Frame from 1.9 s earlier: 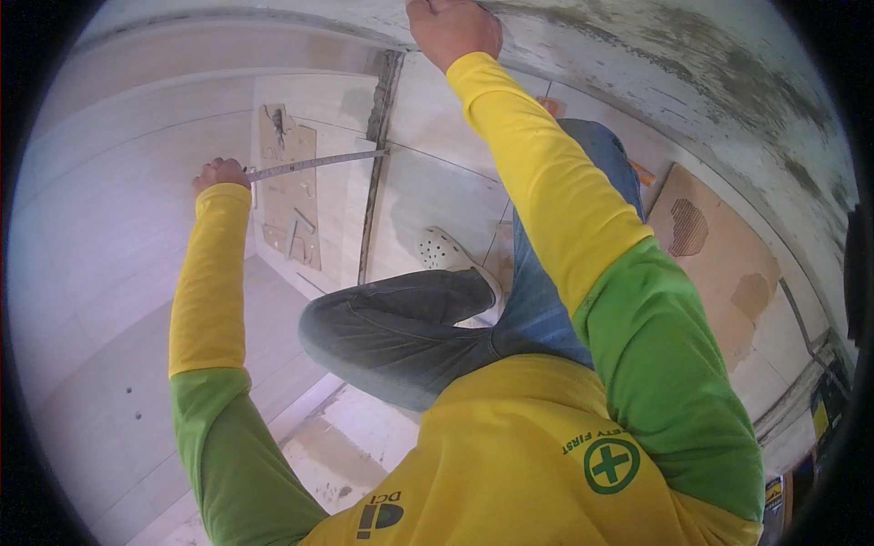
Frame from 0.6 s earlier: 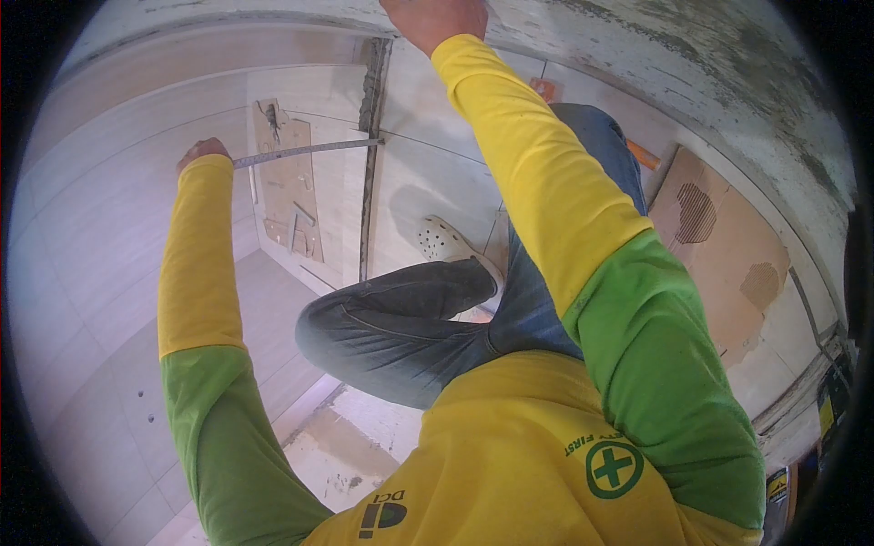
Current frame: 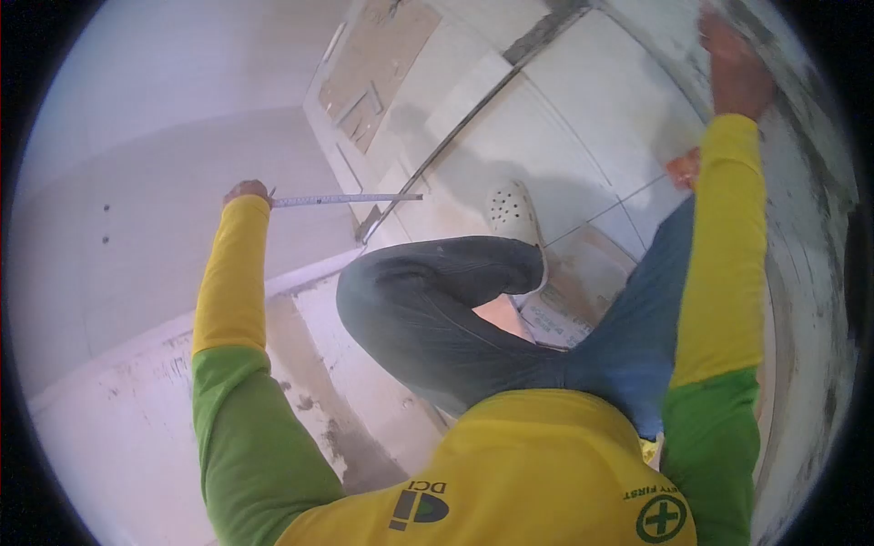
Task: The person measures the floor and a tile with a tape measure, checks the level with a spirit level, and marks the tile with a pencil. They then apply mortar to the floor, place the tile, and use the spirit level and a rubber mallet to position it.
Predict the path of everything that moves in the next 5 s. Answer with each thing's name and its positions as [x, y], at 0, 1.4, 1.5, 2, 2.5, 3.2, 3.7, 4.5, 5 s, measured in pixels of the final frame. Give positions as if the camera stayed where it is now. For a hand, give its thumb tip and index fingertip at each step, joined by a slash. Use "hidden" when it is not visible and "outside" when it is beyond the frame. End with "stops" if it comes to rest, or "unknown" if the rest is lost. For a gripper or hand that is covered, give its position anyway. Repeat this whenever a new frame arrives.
black and orange tape measure: [264, 202] [273, 232] [273, 232] [274, 232] [279, 244] [296, 123] [368, 26] [389, 6] [392, 3]
left hand: [270, 197]/[259, 194] [276, 228]/[267, 229] [277, 229]/[267, 230] [278, 232]/[268, 230] [278, 240]/[272, 241] [296, 119]/[291, 121] [364, 17]/[353, 16] outside outside
right hand: [716, 32]/[709, 18] [717, 33]/[718, 32] [718, 32]/[716, 30] [720, 32]/[719, 28] [713, 21]/[711, 15] [702, 22]/[705, 22] [722, 29]/[712, 43] [733, 38]/[717, 51] [732, 40]/[717, 53]

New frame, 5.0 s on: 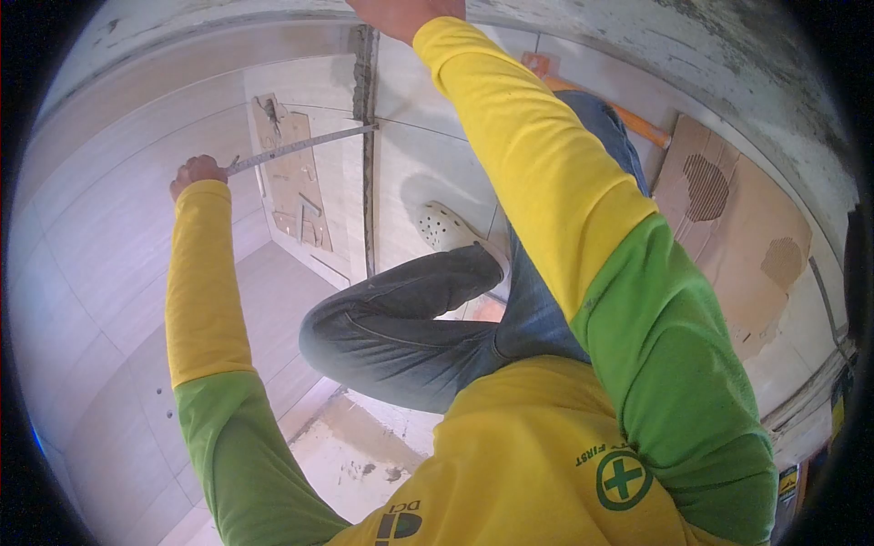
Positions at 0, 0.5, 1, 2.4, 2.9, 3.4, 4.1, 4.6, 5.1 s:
black and orange tape measure: [221, 171] [265, 237] [349, 334] hidden [403, 216] stops
left hand: [215, 166]/[208, 170] [271, 232]/[262, 231] [347, 329]/[348, 331] [400, 218]/[392, 213] [398, 282]/[396, 282] unknown
right hand: outside outside outside [411, 136]/[431, 117] [358, 138]/[362, 113] unknown

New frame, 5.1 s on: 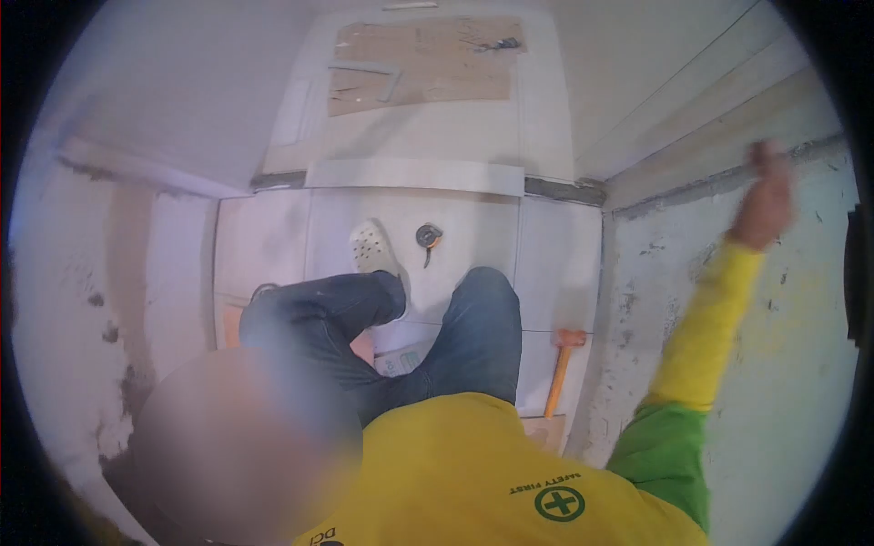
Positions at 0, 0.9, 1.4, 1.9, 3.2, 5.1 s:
left hand: [36, 219]/[44, 174] [414, 162]/[426, 155] [412, 173]/[422, 167] [391, 175]/[401, 157] [398, 175]/[403, 169] [396, 176]/[403, 170]
right hand: [709, 166]/[706, 151] [465, 248]/[483, 250] stops

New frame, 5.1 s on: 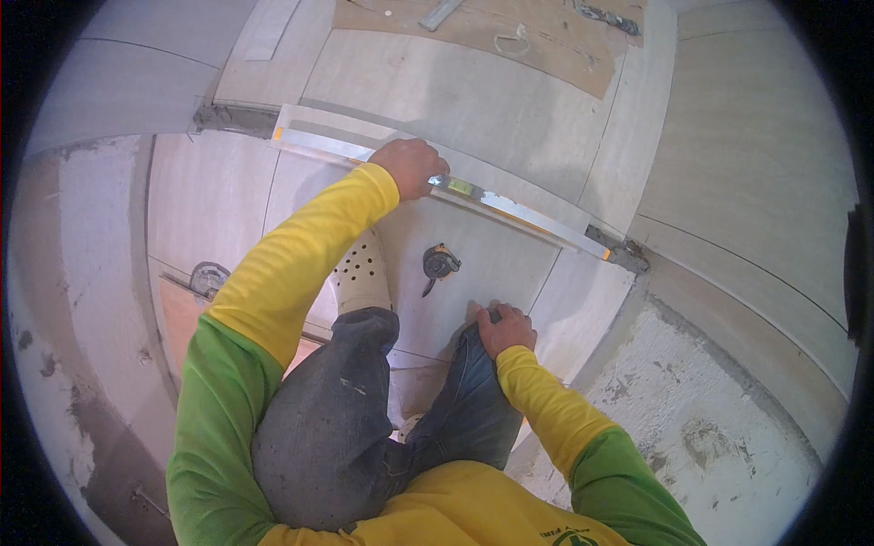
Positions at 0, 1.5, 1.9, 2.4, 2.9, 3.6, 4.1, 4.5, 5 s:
silver and orange spirit level: [460, 187] [423, 233] [422, 233] [419, 231] [370, 163] [332, 129] [304, 122] stops
left hand: [425, 180]/[437, 171] [393, 232]/[399, 217] [280, 138]/[268, 124] [317, 206]/[330, 189] [244, 145]/[254, 123] [230, 120]/[240, 107] [210, 112]/[219, 104] stops

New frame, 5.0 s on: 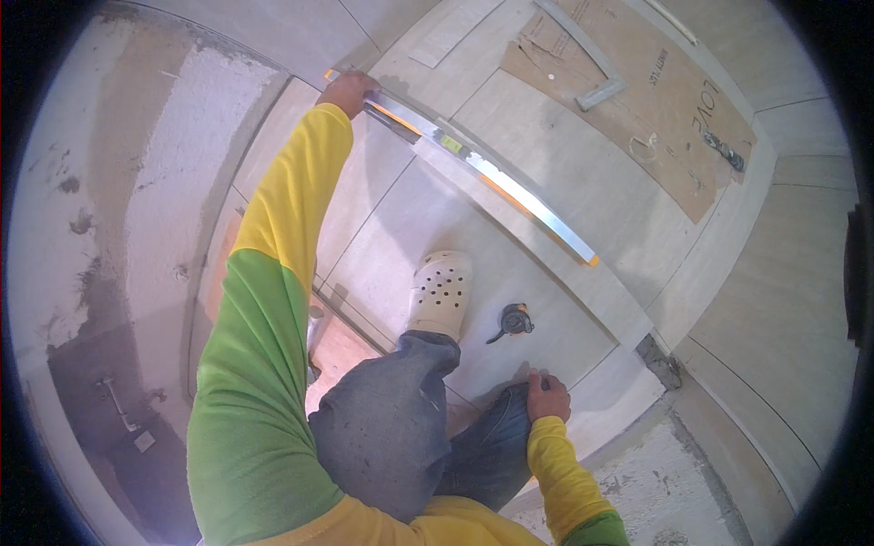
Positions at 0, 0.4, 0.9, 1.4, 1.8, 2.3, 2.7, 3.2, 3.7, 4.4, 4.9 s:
silver and orange spirit level: [451, 145] [450, 142] [450, 144] [450, 144] [449, 144] [449, 145] [446, 148] [447, 154] [588, 270] [605, 293] [608, 293]
left hand: [363, 90]/[376, 84] [363, 90]/[376, 83] [362, 88]/[376, 85] [366, 88]/[377, 83] [363, 87]/[375, 84] [364, 89]/[376, 83] [362, 90]/[376, 85] [373, 97]/[383, 87] [498, 195]/[516, 190] [527, 219]/[540, 212] [525, 225]/[550, 214]

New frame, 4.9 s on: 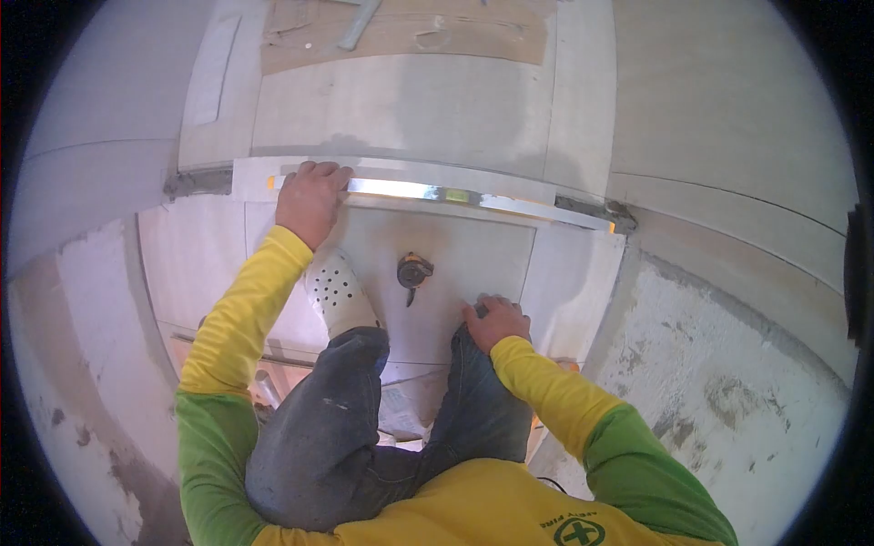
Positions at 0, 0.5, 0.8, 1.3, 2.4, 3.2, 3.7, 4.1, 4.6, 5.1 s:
silver and orange spirit level: [457, 195] [454, 195] [454, 196] [440, 200] [384, 115] [355, 22] [368, 31] stops
short white tile strip: [212, 70] [212, 70] [212, 70] [212, 70] [212, 70] [212, 70] [212, 70] [220, 56] [207, 63] [207, 193]
left hand: [333, 196]/[346, 170] [356, 199]/[370, 170] [366, 197]/[381, 171] [381, 197]/[384, 180] [384, 214]/[376, 187] [403, 45]/[396, 54] [367, 62]/[362, 62] [213, 83]/[190, 91] [205, 80]/[203, 93] [226, 205]/[231, 213]
right hand: [467, 303]/[487, 295] [466, 301]/[486, 295] [463, 302]/[484, 296] [459, 307]/[480, 298] [458, 308]/[479, 300] [459, 296]/[480, 296] [461, 291]/[482, 291] [454, 281]/[475, 288] [456, 291]/[475, 291] [460, 300]/[480, 295]

